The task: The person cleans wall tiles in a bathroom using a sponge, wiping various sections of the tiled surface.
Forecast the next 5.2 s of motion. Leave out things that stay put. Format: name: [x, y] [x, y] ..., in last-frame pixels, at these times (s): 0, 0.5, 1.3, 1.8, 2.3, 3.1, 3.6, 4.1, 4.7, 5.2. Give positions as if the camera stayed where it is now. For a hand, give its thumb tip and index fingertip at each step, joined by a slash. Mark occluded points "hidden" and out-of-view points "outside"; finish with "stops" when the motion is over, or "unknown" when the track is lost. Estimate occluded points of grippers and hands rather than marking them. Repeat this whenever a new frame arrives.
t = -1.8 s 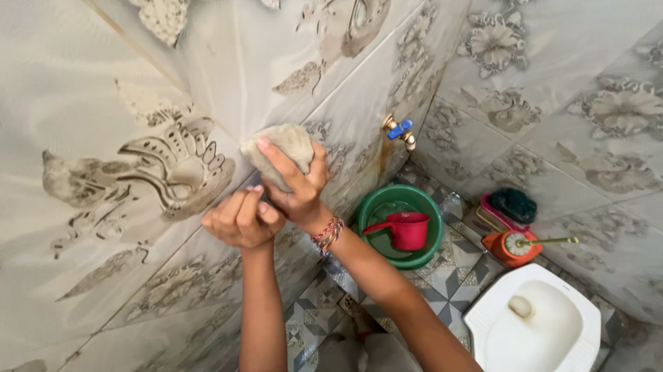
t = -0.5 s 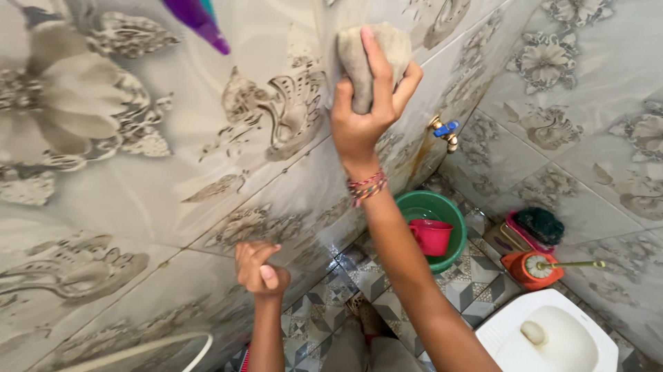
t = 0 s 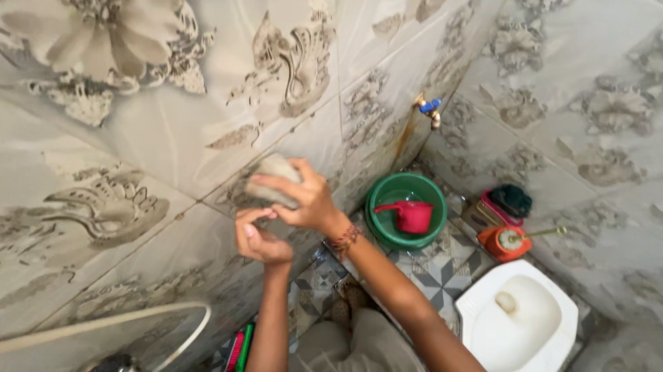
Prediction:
folded grey-beige cleaning cloth: [275, 180] [338, 241] [457, 304] [485, 299] [461, 252] [447, 195] [521, 76] outside outside outside
left hand: [251, 226]/[266, 211] [352, 238]/[337, 204] [462, 266]/[457, 289] [503, 281]/[497, 283] [486, 263]/[478, 215] [444, 173]/[430, 137] [434, 121]/[437, 114] [450, 117]/[454, 114] [440, 113]/[445, 109] [436, 123]/[437, 117]
right hand: [264, 211]/[256, 179] [338, 263]/[365, 233] [446, 319]/[473, 269] [461, 311]/[491, 265] [449, 257]/[475, 242] [439, 199]/[438, 185] [521, 61]/[543, 61] [469, 21]/[489, 7] [471, 13]/outside outside

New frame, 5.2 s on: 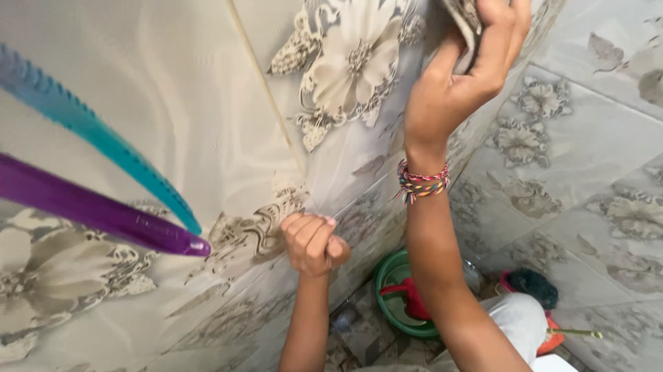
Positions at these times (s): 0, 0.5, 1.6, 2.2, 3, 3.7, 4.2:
folded grey-beige cleaning cloth: [461, 26] [303, 67] [468, 83] [334, 31] [419, 63] [463, 80] [339, 162]
left hand: [327, 231]/[330, 223] [324, 229]/[328, 221] [318, 233]/[322, 227] [316, 238]/[317, 233] [311, 237]/[315, 235] [302, 261]/[301, 254] [293, 278]/[291, 271]
right hand: [453, 34]/outside [325, 85]/[318, 63] [454, 99]/[481, 70] [326, 63]/[345, 33] unknown

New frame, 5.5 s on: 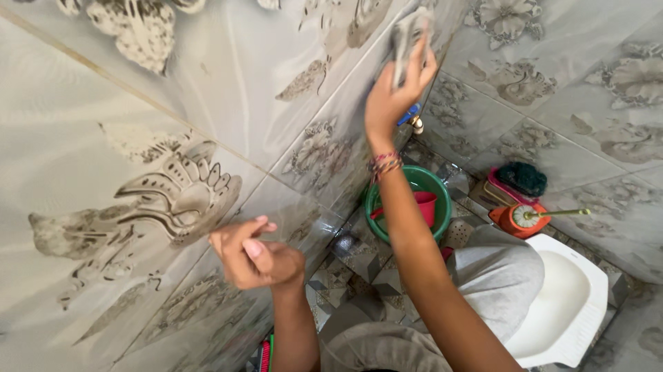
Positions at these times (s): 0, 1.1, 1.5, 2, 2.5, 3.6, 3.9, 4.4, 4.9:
folded grey-beige cleaning cloth: [410, 43] [368, 104] [320, 162] [346, 140] [379, 107] [383, 134] [331, 164] [354, 162] [321, 178]
left hand: [251, 242]/[258, 221] [266, 233]/[276, 218] [284, 229]/[293, 229] [278, 234]/[283, 244] [277, 236]/[284, 247] [262, 243]/[272, 252] [249, 247]/[263, 252] [256, 247]/[269, 250] [254, 244]/[267, 240]
right hand: [391, 61]/[419, 30] [355, 123]/[377, 91] [313, 174]/[325, 161] [337, 156]/[355, 127] [368, 123]/[396, 101] [371, 145]/[390, 130] [319, 183]/[338, 160] [339, 176]/[357, 162] [310, 192]/[339, 172]

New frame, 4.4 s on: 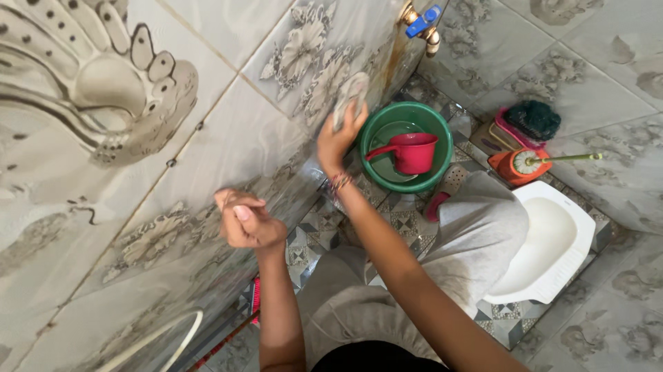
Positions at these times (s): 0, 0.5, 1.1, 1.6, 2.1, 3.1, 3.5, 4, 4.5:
folded grey-beige cleaning cloth: [350, 98] [312, 119] [379, 79] [379, 40] [412, 65] [354, 122] [299, 121] [294, 31] outside
left hand: [240, 207]/[256, 207] [238, 203]/[253, 196] [259, 200]/[262, 186] [284, 202]/[287, 189] [283, 173]/[291, 176] [294, 176]/[301, 179] [277, 212]/[290, 204] [221, 278]/[236, 249] outside
right hand: [333, 115]/[353, 97] [300, 136]/[332, 111] [362, 89]/[389, 73] [372, 56]/[390, 27] [405, 71]/[418, 56] [343, 132]/[369, 119] [298, 155]/[325, 114] [284, 74]/[328, 22] outside

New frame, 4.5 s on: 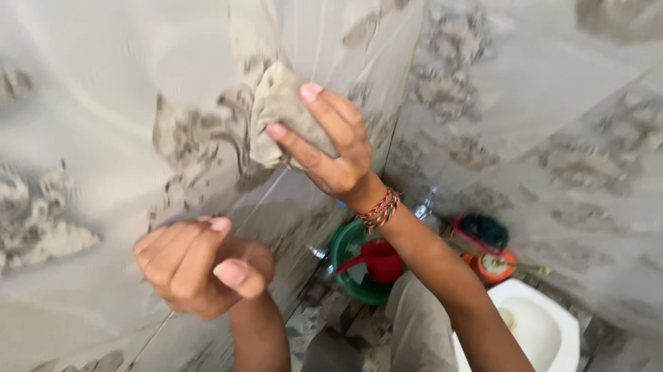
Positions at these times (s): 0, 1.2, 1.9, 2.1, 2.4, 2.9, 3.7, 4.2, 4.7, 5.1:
folded grey-beige cleaning cloth: [285, 119] outside outside outside [121, 135] outside outside [173, 146] hidden outside
left hand: [220, 264]/[214, 233] [214, 196]/[86, 256] [114, 231]/outside [134, 228]/[17, 246] [144, 244]/[41, 245] [150, 249]/[59, 250] [164, 262]/[62, 264] [142, 304]/[121, 268] unknown
right hand: [278, 132]/[267, 117] outside outside outside [153, 167]/[92, 189] outside [92, 102]/[38, 72] [189, 173]/[157, 161] unknown

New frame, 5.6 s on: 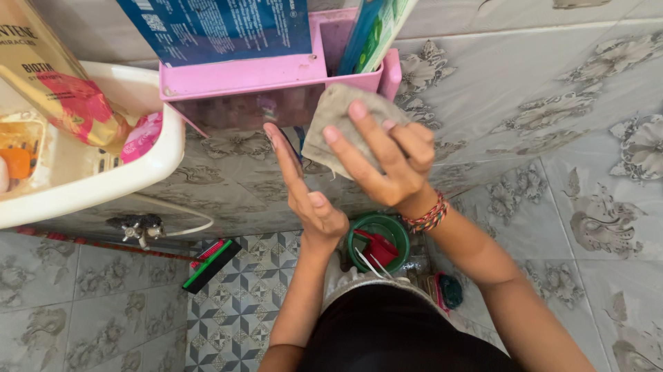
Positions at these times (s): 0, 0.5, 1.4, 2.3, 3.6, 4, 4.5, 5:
folded grey-beige cleaning cloth: [349, 129] [423, 134] [398, 143] [305, 130] [273, 127] [226, 143] [498, 166] [445, 89]
left hand: [315, 191]/[274, 135] [334, 181]/[299, 133] [363, 183]/[337, 140] [259, 187]/[220, 152] [227, 213]/[230, 178] [224, 218]/[227, 186] [307, 241]/[309, 216] [436, 235]/[451, 221]
right hand: [342, 147]/[332, 132] [404, 165]/[446, 130] [396, 150]/[406, 130] [287, 166]/[288, 143] [266, 155]/[270, 125] [219, 172]/[207, 146] [453, 160]/[508, 134] [427, 108]/[436, 92]

